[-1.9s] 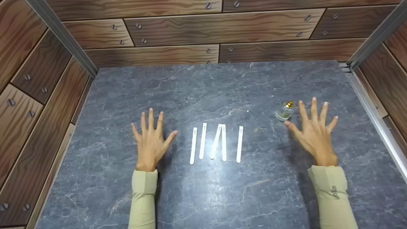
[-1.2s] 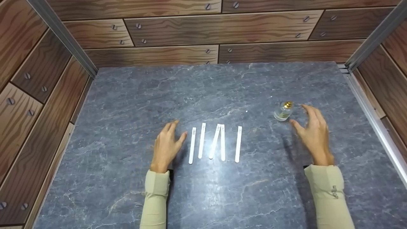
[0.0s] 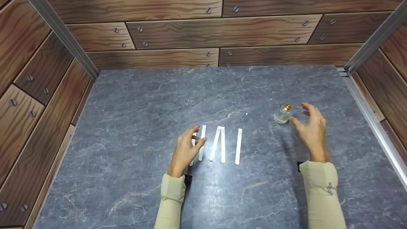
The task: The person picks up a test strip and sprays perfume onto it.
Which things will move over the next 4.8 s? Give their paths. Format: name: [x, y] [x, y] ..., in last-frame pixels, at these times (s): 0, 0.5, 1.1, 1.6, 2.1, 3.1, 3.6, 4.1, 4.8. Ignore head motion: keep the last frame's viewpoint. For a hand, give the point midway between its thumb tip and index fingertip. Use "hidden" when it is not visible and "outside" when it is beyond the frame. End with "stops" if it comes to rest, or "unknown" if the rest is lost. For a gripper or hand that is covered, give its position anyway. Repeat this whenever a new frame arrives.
white paper test strip: [238, 146] [238, 146] [238, 146] [238, 146] [238, 146] [238, 146] [239, 145] [238, 140] [234, 134]
left hand: [209, 134] [217, 137] [229, 143] [236, 145] [238, 148] [242, 151] [243, 152] [240, 153] [238, 149]

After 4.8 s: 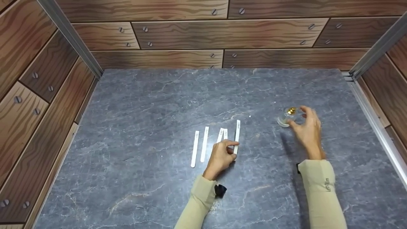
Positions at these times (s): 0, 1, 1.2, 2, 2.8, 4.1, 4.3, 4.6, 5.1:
glass perfume bottle with gold sprayer: [287, 117] [288, 117] [288, 117] [291, 116] [293, 119] [279, 126] [276, 126] [274, 126] [271, 127]
right hand: [297, 117] [294, 116] [293, 116] [297, 113] [293, 111] [277, 121] [274, 122] [273, 122] [270, 122]

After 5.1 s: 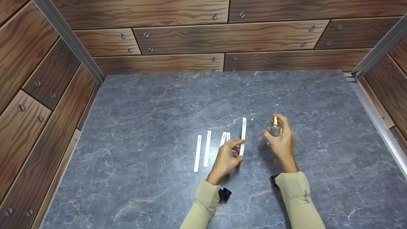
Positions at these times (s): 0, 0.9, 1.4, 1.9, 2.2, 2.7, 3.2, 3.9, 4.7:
glass perfume bottle with gold sprayer: [274, 130] [273, 129] [273, 130] [274, 130] [274, 129] [278, 129] [280, 129] [283, 129] [285, 129]
white paper test strip: [244, 136] [243, 136] [243, 136] [240, 135] [240, 136] [241, 134] [244, 133] [252, 131] [263, 129]
left hand: [246, 151] [245, 150] [245, 150] [244, 150] [244, 151] [247, 149] [251, 147] [258, 145] [269, 142]
right hand: [273, 125] [272, 125] [272, 127] [274, 126] [274, 125] [277, 125] [278, 124] [282, 125] [283, 124]

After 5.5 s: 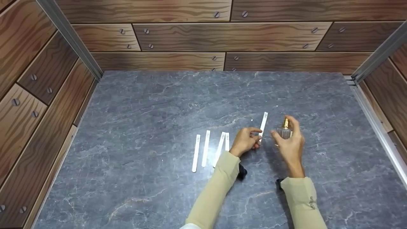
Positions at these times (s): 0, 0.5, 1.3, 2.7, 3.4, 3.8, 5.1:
white paper test strip: [227, 144] [227, 144] [227, 144] [227, 144] [227, 144] [227, 144] [238, 154]
left hand: [265, 137] [260, 136] [250, 136] [232, 145] [232, 151] [233, 154] [235, 156]

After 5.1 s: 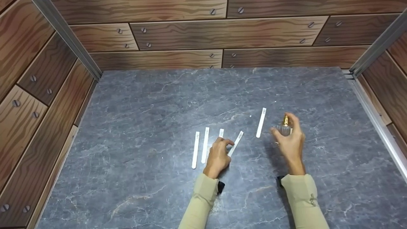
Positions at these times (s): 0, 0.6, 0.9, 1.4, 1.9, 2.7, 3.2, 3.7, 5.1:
white paper test strip: [234, 146] [234, 139] [236, 136] [238, 135] [240, 133] [242, 131] [243, 130] [242, 129] [241, 124]
left hand: [234, 152] [235, 151] [239, 149] [241, 148] [243, 147] [246, 144] [246, 144] [246, 142] [247, 138]

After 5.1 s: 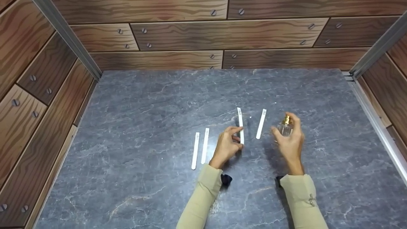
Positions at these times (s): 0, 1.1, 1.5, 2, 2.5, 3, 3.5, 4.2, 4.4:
left hand: [247, 140] [248, 135] [249, 134] [250, 134] [248, 132] [245, 134] [239, 135] [231, 140] [227, 143]

